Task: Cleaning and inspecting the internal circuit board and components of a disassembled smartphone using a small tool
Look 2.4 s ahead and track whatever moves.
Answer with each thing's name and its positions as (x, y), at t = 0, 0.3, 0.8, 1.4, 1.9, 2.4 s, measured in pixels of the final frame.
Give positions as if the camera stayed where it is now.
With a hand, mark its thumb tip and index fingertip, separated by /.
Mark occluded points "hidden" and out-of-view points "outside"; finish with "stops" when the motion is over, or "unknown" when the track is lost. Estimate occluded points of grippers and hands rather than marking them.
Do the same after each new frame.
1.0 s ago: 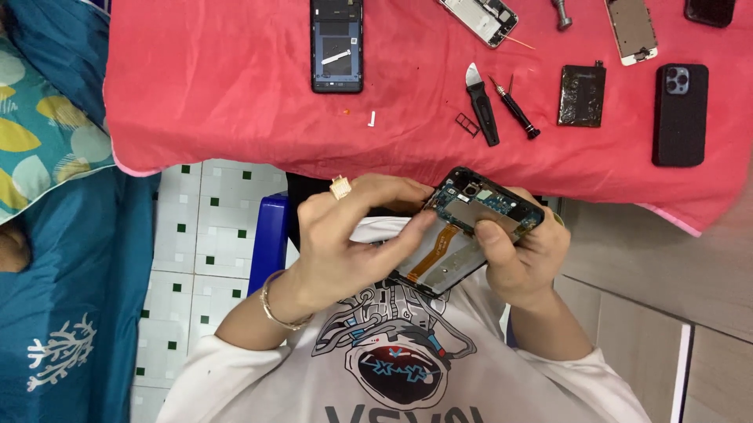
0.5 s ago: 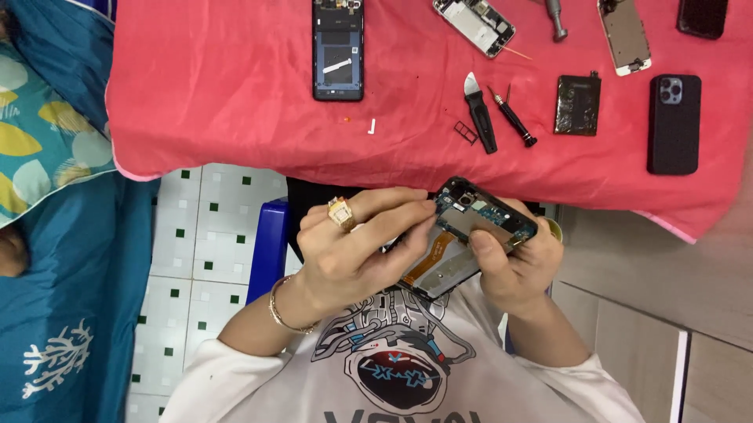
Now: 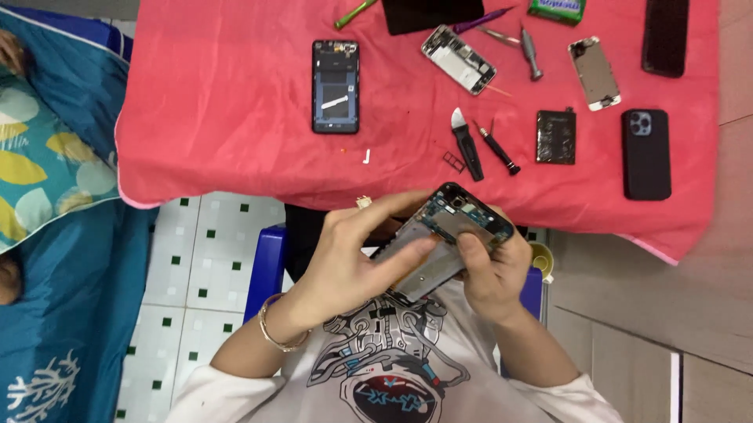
opened smartphone with exposed circuit board and orange flex cable: (442, 243) (402, 212) (400, 209) (448, 208) (464, 210) (470, 215)
left hand: (433, 246)/(432, 193) (393, 205)/(398, 176) (386, 198)/(389, 172) (408, 202)/(409, 176) (437, 194)/(428, 180) (438, 197)/(429, 191)
right hand: (468, 234)/(460, 224) (475, 178)/(464, 148) (465, 146)/(476, 125) (472, 201)/(468, 199) (483, 216)/(489, 214) (488, 219)/(498, 232)

